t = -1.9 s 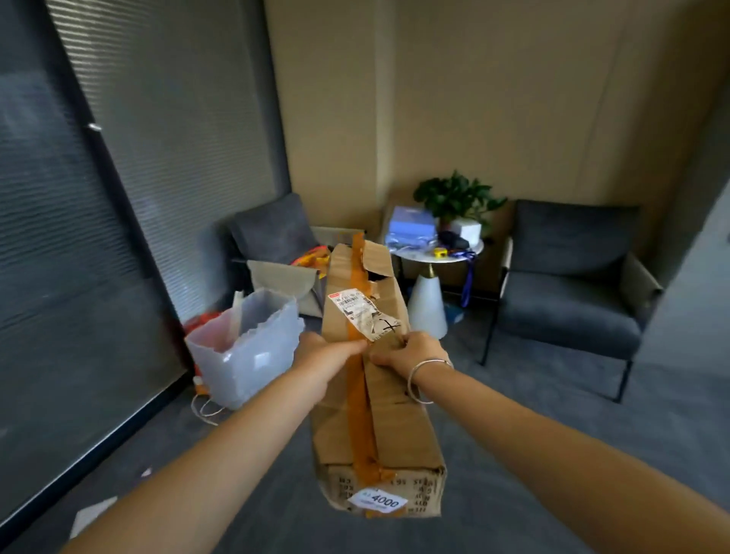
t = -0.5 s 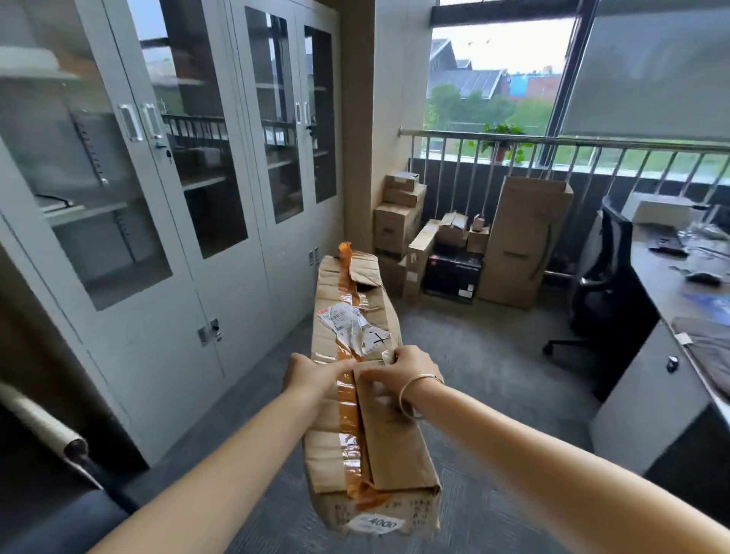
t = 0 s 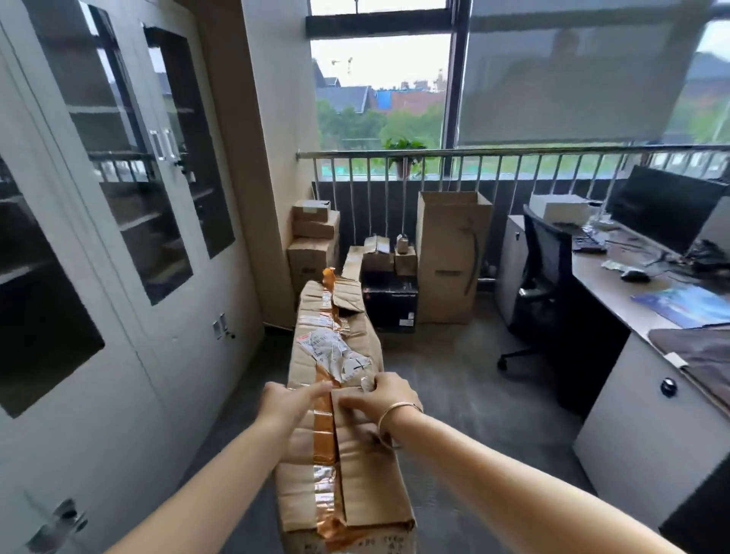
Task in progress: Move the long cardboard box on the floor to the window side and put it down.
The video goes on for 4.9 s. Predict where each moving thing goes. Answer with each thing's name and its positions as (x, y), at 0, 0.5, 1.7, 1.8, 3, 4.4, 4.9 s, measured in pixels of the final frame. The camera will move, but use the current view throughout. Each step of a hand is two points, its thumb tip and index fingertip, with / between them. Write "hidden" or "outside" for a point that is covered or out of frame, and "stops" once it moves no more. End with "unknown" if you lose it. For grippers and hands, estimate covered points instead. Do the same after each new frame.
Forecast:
long cardboard box with orange tape: (336, 406) (346, 288) (349, 218) (352, 219) (346, 250) stops
left hand: (338, 384)/(302, 392) (343, 269)/(326, 283) (348, 214)/(337, 218) (350, 217)/(340, 221) (343, 245)/(333, 248) (360, 224)/(358, 227) (404, 238)/(406, 243)
right hand: (333, 397)/(359, 395) (341, 278)/(356, 282) (349, 213)/(356, 217) (352, 215)/(359, 219) (345, 249)/(355, 249) (363, 225)/(373, 227) (406, 236)/(418, 241)

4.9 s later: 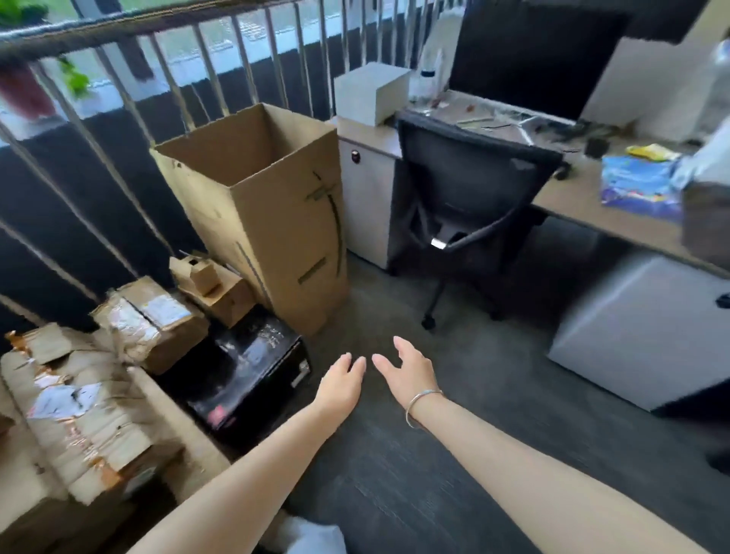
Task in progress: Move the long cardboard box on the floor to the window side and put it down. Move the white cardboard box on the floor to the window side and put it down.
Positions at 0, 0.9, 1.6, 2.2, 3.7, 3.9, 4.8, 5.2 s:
left hand: (363, 356)/(350, 350) outside outside unknown
right hand: (374, 354)/(394, 335) outside outside unknown

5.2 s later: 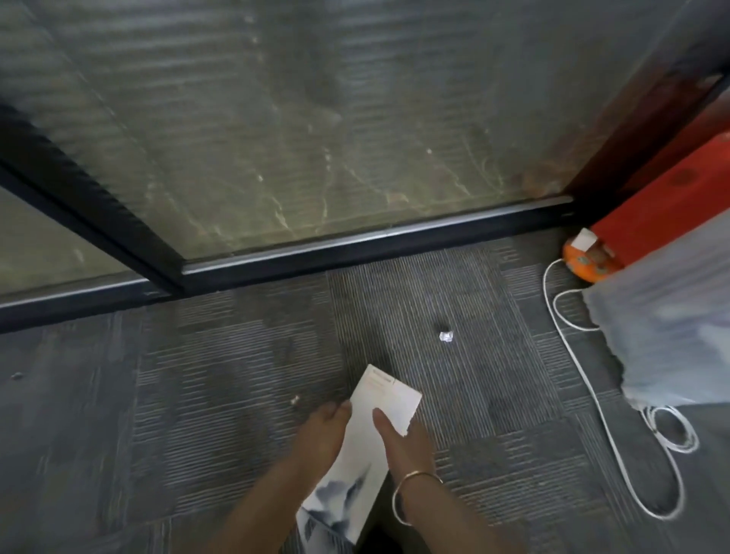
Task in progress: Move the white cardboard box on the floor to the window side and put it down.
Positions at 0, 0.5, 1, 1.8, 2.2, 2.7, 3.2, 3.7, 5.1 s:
white cardboard box: (359, 457) (365, 457) (375, 393) hidden hidden hidden hidden hidden hidden
left hand: (351, 401)/(355, 419) (366, 415)/(356, 421) (374, 354)/(368, 357) unknown
right hand: (367, 409)/(391, 417) (356, 432)/(406, 428) (379, 366)/(397, 373) unknown

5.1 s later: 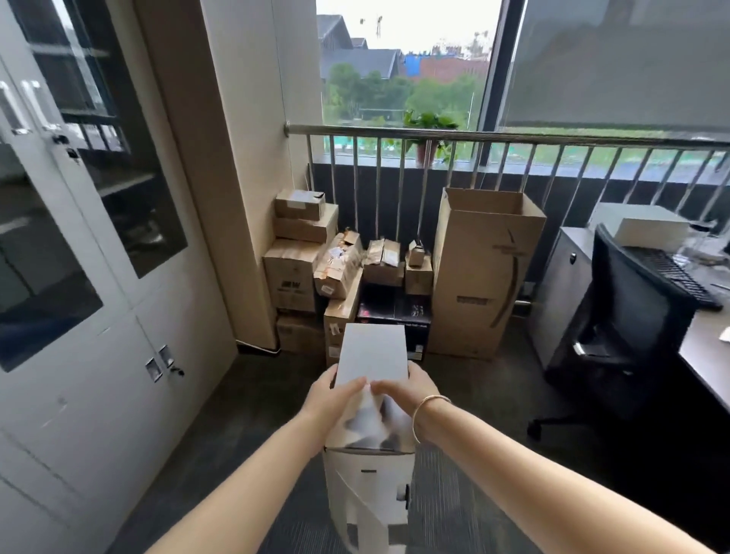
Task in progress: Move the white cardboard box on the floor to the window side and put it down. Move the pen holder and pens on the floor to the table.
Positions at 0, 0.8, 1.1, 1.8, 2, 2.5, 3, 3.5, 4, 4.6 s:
white cardboard box: (372, 386) (375, 258) (371, 247) (367, 248) (365, 257) (359, 255) (361, 244) (360, 243) (360, 243) hidden
left hand: (364, 374)/(359, 362) (371, 222)/(365, 228) (374, 207)/(368, 216) (362, 216)/(362, 219) (364, 227)/(362, 228) (359, 222)/(356, 226) (363, 207)/(362, 212) (389, 191)/(387, 197) (461, 226)/(462, 233) (651, 394)/(654, 412)
right hand: (367, 383)/(381, 370) (380, 221)/(386, 220) (379, 211)/(384, 207) (370, 216)/(374, 213) (368, 227)/(373, 224) (364, 223)/(372, 222) (380, 205)/(381, 205) (394, 193)/(393, 199) (460, 222)/(470, 231) (649, 386)/(640, 401)

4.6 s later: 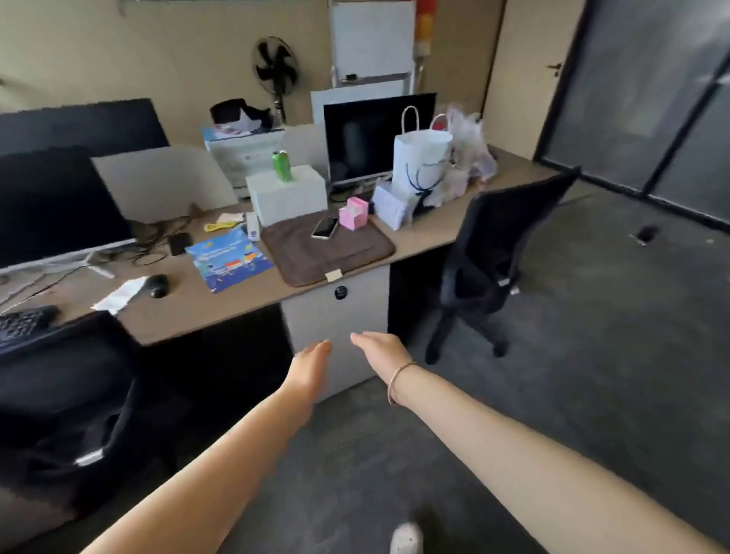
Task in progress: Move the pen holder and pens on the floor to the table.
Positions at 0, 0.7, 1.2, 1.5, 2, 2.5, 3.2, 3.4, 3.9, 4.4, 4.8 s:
left hand: (328, 343)/(336, 345) (668, 230)/(656, 240) (717, 177)/(705, 191) (713, 150)/(709, 161) (723, 134)/(716, 147) (719, 131)/(719, 138) (686, 163)/(682, 168) (673, 181)/(667, 186) (644, 220)/(639, 223) (633, 231)/(633, 232) (635, 234)/(633, 235)
right hand: (348, 337)/(349, 349) (692, 229)/(682, 240) outside/(726, 185) outside/(725, 156) outside (728, 135)/(726, 139) (691, 166)/(688, 170) (679, 182)/(677, 185) (646, 220)/(645, 228) (641, 240)/(641, 242) (641, 243)/(644, 243)

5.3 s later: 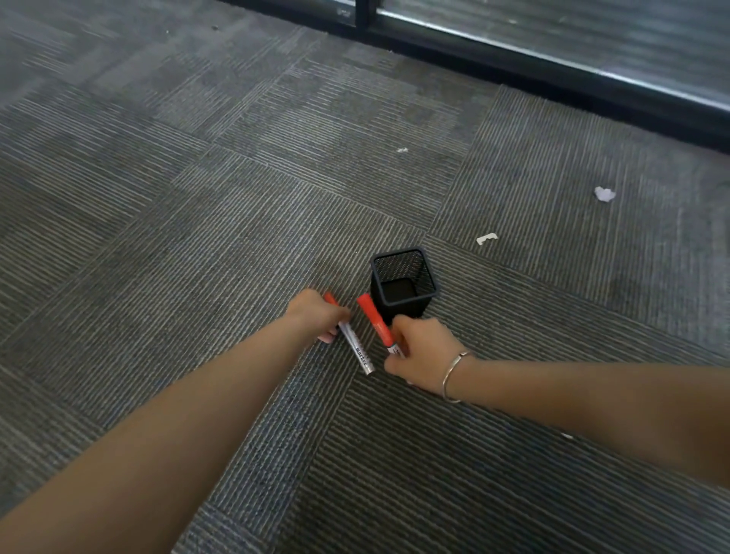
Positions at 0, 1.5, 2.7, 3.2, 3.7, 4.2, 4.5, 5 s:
black mesh pen holder: (403, 283) (403, 283) (277, 107) hidden hidden hidden hidden hidden
red-capped marker: (349, 334) (379, 261) (212, 48) hidden hidden hidden hidden hidden
red-capped marker: (382, 329) (398, 272) (232, 11) hidden hidden hidden hidden hidden
left hand: (346, 314)/(339, 323) (390, 266)/(376, 248) (267, 84)/(223, 37) unknown
right hand: (388, 356)/(398, 345) (428, 270)/(426, 248) (261, 92)/(291, 24) unknown

